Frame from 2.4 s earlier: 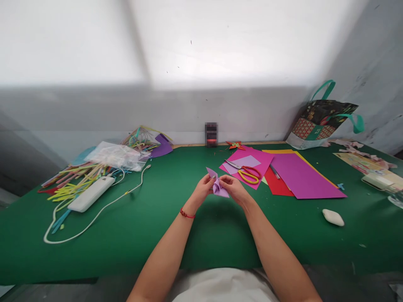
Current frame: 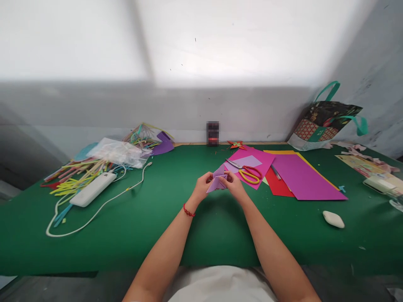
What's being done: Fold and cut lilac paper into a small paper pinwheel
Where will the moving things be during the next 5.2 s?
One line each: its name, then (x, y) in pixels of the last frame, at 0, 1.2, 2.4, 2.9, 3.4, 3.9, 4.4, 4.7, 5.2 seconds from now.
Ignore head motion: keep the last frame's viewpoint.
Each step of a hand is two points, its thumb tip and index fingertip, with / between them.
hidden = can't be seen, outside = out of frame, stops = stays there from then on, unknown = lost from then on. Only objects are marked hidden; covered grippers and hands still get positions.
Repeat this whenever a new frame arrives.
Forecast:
left hand: (220, 179)/(216, 182) (210, 169)/(210, 183) (216, 178)/(214, 183) (215, 178)/(210, 185) (215, 180)/(214, 185) (217, 180)/(216, 184) (206, 168)/(215, 182) (216, 174)/(212, 183) (217, 176)/(209, 186)

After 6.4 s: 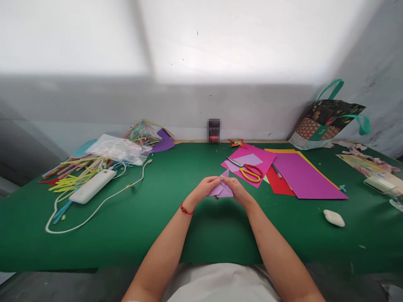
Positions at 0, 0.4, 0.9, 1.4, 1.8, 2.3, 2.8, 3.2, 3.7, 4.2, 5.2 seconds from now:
folded lilac paper: (222, 189) (218, 192) (218, 192) (217, 188) (215, 178) (216, 178) (219, 179) (213, 182) stops
left hand: (224, 180)/(225, 186) (223, 183)/(220, 192) (222, 181)/(216, 192) (218, 179)/(217, 188) (217, 173)/(211, 182) (213, 168)/(215, 181) (217, 171)/(213, 183) (213, 172)/(213, 177) (212, 172)/(210, 179) (211, 174)/(210, 179) (215, 173)/(213, 178)

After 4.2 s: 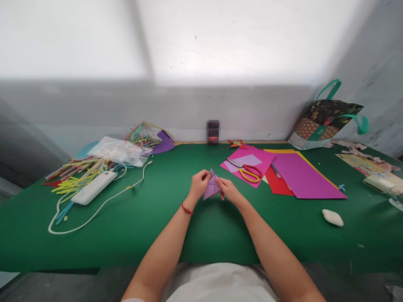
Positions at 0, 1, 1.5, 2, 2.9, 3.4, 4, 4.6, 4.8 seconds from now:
folded lilac paper: (212, 185) (213, 186) (217, 183) (218, 186) (218, 182) (218, 184) (219, 186) stops
left hand: (210, 175)/(209, 180) (214, 174)/(212, 179) (218, 177)/(213, 187) (220, 180)/(214, 189) (216, 174)/(211, 184) (217, 178)/(208, 184) (217, 180)/(209, 185) (220, 180)/(209, 185) (221, 181)/(210, 187)
right hand: (214, 178)/(212, 185) (214, 179)/(220, 183) (219, 177)/(223, 182) (219, 178)/(226, 183) (219, 176)/(224, 184) (219, 177)/(226, 185) (218, 177)/(224, 186) (218, 176)/(223, 189) (218, 176)/(224, 190)

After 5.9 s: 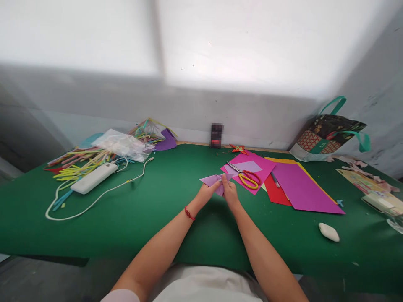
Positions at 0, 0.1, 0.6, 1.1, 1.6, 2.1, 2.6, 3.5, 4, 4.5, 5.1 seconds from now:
folded lilac paper: (215, 182) (215, 182) (215, 183) (215, 183) (213, 178) (216, 180) (217, 182) (215, 174) (216, 173) stops
left hand: (222, 181)/(222, 178) (223, 181)/(223, 180) (222, 182)/(224, 180) (222, 180)/(222, 180) (218, 177)/(219, 179) (213, 183)/(222, 172) (212, 181)/(219, 169) (214, 175)/(211, 173) (215, 178)/(210, 178) (221, 183)/(217, 178) (223, 183)/(219, 179)
right hand: (223, 175)/(224, 188) (222, 175)/(224, 189) (221, 175)/(223, 189) (220, 175)/(226, 190) (220, 175)/(219, 185) (220, 177)/(215, 177) (219, 176)/(216, 178) (221, 174)/(216, 173) (217, 179)/(217, 174) (220, 176)/(217, 177) (220, 176)/(219, 181)

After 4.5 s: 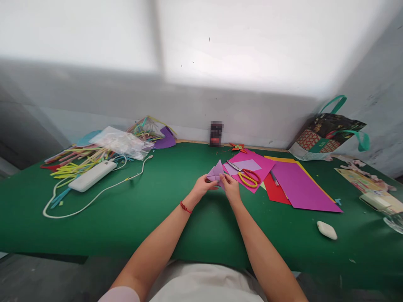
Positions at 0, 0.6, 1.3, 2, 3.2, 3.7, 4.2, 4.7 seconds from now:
left hand: (221, 181)/(217, 177) (222, 181)/(218, 178) (222, 181)/(218, 178) (220, 176)/(218, 178) (218, 176)/(215, 184) (216, 174)/(210, 190) (218, 175)/(215, 185) (218, 176)/(213, 186)
right hand: (220, 174)/(217, 175) (220, 175)/(218, 180) (221, 174)/(219, 179) (222, 173)/(220, 179) (218, 175)/(220, 184) stops

